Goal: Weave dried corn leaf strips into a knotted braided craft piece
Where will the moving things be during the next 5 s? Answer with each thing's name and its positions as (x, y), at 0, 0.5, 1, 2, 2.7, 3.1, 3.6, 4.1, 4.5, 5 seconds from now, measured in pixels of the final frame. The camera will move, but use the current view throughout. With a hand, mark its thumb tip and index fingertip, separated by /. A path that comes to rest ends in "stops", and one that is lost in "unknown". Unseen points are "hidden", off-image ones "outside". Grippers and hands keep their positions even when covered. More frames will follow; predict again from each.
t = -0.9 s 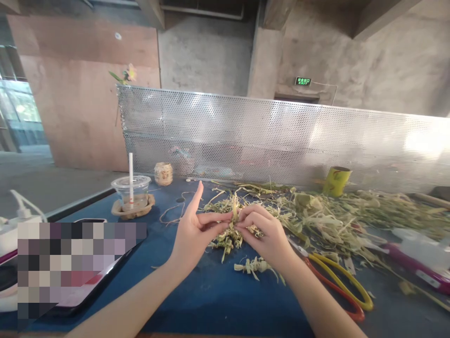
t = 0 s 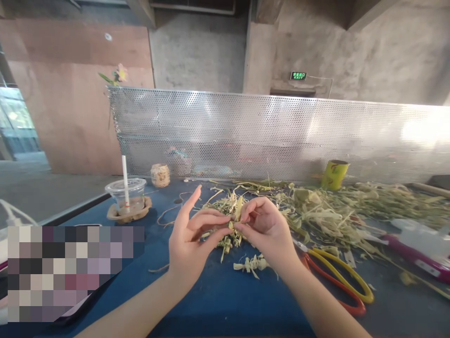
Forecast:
knotted corn leaf strip piece: (233, 224) (233, 228) (227, 224) (237, 215) (235, 223) (229, 234) (228, 226) (232, 225) (224, 227) (222, 225)
left hand: (226, 228)/(198, 187) (222, 229)/(192, 187) (218, 219)/(185, 184) (217, 216)/(196, 182) (226, 224)/(214, 187) (226, 236)/(211, 193) (225, 220)/(205, 187) (232, 225)/(210, 192) (225, 221)/(199, 193) (218, 212)/(193, 193)
right hand: (236, 225)/(250, 214) (233, 230)/(247, 216) (230, 229)/(241, 201) (236, 215)/(238, 220) (233, 220)/(235, 220) (227, 243)/(230, 243) (230, 223)/(234, 222) (237, 215)/(249, 233) (224, 237)/(235, 247) (231, 230)/(232, 237)

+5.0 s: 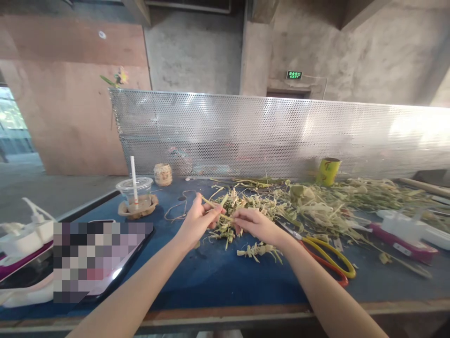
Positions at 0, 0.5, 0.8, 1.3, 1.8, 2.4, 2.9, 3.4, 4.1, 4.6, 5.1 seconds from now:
knotted corn leaf strip piece: (226, 217) (230, 219) (229, 221) (233, 217) (235, 217) (232, 219) (232, 216) (233, 219) (228, 220) (235, 217) (234, 226)
left hand: (223, 205)/(198, 190) (231, 209)/(205, 184) (228, 210)/(209, 181) (231, 223)/(208, 186) (234, 230)/(214, 200) (234, 220)/(202, 184) (233, 214)/(208, 190) (233, 215)/(215, 192) (227, 210)/(207, 186) (232, 217)/(234, 211) (239, 238)/(224, 248)
right hand: (235, 221)/(236, 227) (226, 218)/(226, 222) (225, 219)/(229, 227) (228, 222)/(230, 218) (230, 213)/(233, 214) (233, 212)/(237, 215) (235, 213)/(239, 226) (239, 207)/(248, 224) (225, 219)/(228, 228) (227, 221)/(231, 218) (225, 228)/(231, 230)

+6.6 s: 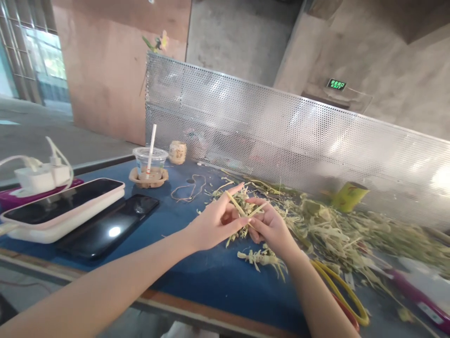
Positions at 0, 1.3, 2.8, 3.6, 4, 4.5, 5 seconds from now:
knotted corn leaf strip piece: (247, 217) (244, 212) (242, 207) (239, 210) (241, 212) (239, 214) (243, 220)
left hand: (250, 219)/(242, 185) (245, 211)/(241, 194) (243, 208)/(216, 184) (241, 208)/(214, 176) (241, 212)/(223, 173) (240, 213)/(218, 194) (244, 220)/(220, 185)
right hand: (247, 216)/(246, 204) (248, 212)/(247, 215) (256, 218)/(250, 208) (246, 214)/(242, 213) (243, 214)/(245, 214) (250, 220)/(240, 217) (244, 218)/(246, 233)

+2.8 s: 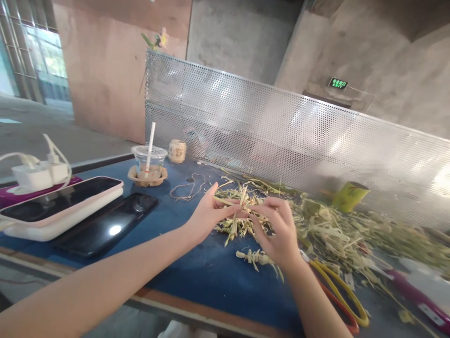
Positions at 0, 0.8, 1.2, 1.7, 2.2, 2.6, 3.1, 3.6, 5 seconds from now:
knotted corn leaf strip piece: (241, 207) (238, 209) (240, 211) (238, 213) (243, 219) (244, 216) (239, 211) (242, 219) (245, 222)
left hand: (242, 207)/(216, 183) (240, 207)/(213, 175) (240, 211)/(222, 172) (240, 212)/(218, 193) (243, 219)/(219, 183) (246, 218)/(219, 182) (242, 213)/(238, 195) (248, 232)/(236, 186) (240, 236)/(241, 198)
right hand: (255, 218)/(249, 207) (245, 214)/(241, 213) (242, 213)/(244, 213) (249, 219)/(239, 216) (243, 218)/(245, 233) (244, 215)/(250, 211) (252, 219)/(238, 209) (242, 221)/(247, 189) (245, 225)/(251, 221)

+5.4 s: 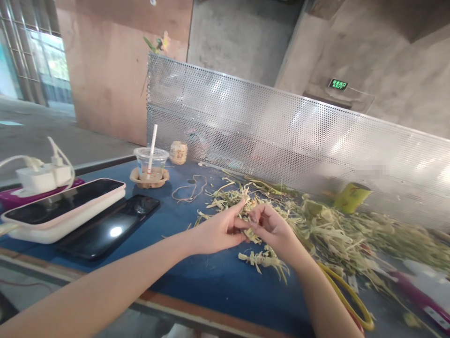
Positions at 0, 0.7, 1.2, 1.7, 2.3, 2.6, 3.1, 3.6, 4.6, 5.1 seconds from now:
knotted corn leaf strip piece: (248, 225) (249, 230) (250, 231) (250, 226) (246, 219) (245, 220) (244, 222) (246, 212) stops
left hand: (248, 239)/(247, 198) (247, 236)/(244, 193) (246, 236)/(251, 194) (244, 232)/(249, 191) (243, 221)/(224, 175) (243, 221)/(217, 171) (244, 227)/(214, 183) (246, 213)/(216, 179) (247, 212)/(225, 180) (248, 213)/(226, 175)
right hand: (251, 222)/(258, 223) (250, 231)/(255, 225) (252, 229)/(259, 225) (247, 229)/(250, 224) (242, 223)/(245, 210) (239, 223)/(241, 222) (244, 218)/(246, 221) (252, 211)/(255, 209) (249, 220)/(246, 233) (249, 222)/(251, 237)

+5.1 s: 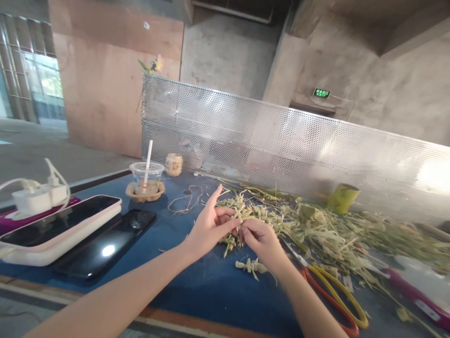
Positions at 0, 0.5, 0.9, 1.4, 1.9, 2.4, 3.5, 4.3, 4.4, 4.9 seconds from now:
left hand: (241, 221)/(220, 185) (241, 219)/(223, 189) (239, 221)/(223, 193) (241, 223)/(222, 192) (242, 228)/(220, 181) (244, 233)/(216, 185) (233, 217)/(214, 182) (242, 233)/(226, 195) (243, 233)/(222, 189) (241, 221)/(220, 184)
right hand: (244, 229)/(247, 244) (237, 226)/(237, 239) (238, 233)/(236, 246) (243, 230)/(241, 225) (240, 227)/(235, 219) (240, 223)/(239, 224) (235, 227)/(237, 227) (247, 213)/(241, 220) (250, 211)/(238, 218) (244, 217)/(236, 201)

